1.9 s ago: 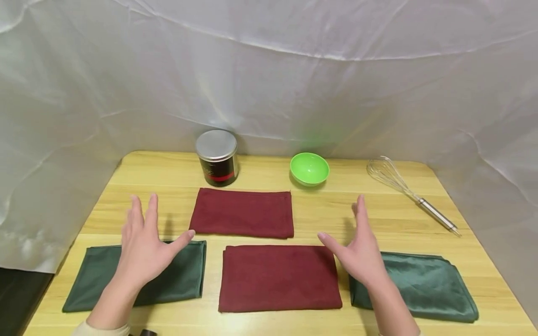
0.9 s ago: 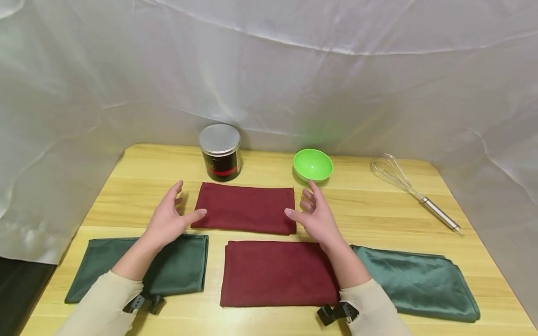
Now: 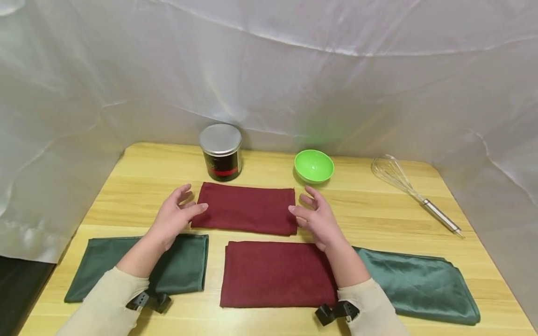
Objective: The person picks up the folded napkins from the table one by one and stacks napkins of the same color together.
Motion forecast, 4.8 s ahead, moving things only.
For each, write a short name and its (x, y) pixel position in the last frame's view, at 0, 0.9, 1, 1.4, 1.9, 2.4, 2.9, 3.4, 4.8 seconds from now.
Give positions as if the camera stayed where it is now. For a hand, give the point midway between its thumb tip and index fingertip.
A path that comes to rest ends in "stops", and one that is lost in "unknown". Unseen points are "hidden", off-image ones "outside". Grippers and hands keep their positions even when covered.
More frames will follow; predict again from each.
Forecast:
left hand: (200, 194) (206, 196) (207, 196) (208, 197) (208, 198) (207, 197) (204, 194) (209, 198) (212, 194)
right hand: (300, 197) (291, 198) (290, 198) (288, 199) (292, 201) (287, 199) (287, 199) (284, 204) (296, 199)

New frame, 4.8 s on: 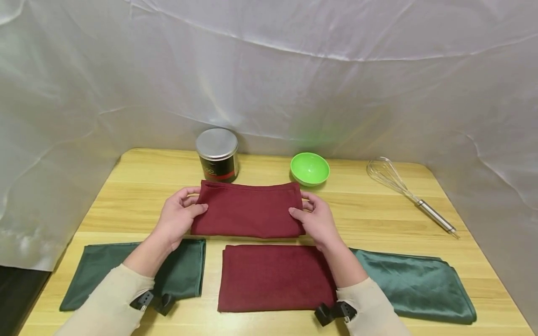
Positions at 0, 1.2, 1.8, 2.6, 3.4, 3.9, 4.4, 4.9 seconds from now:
folded dark red napkin: (249, 210) (274, 255) (273, 273) (275, 274) (288, 283) stops
left hand: (209, 198) (229, 242) (231, 258) (228, 252) (216, 251) (131, 248) (101, 253) (95, 253)
right hand: (293, 202) (324, 240) (325, 258) (328, 259) (323, 248) (227, 260) (189, 259) (197, 251)

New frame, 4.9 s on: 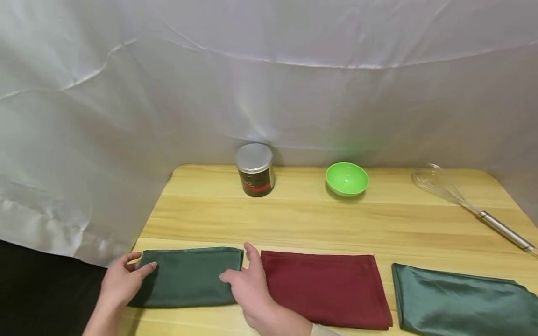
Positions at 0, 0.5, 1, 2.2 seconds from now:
right hand: (236, 257) (225, 265) (228, 262) unknown

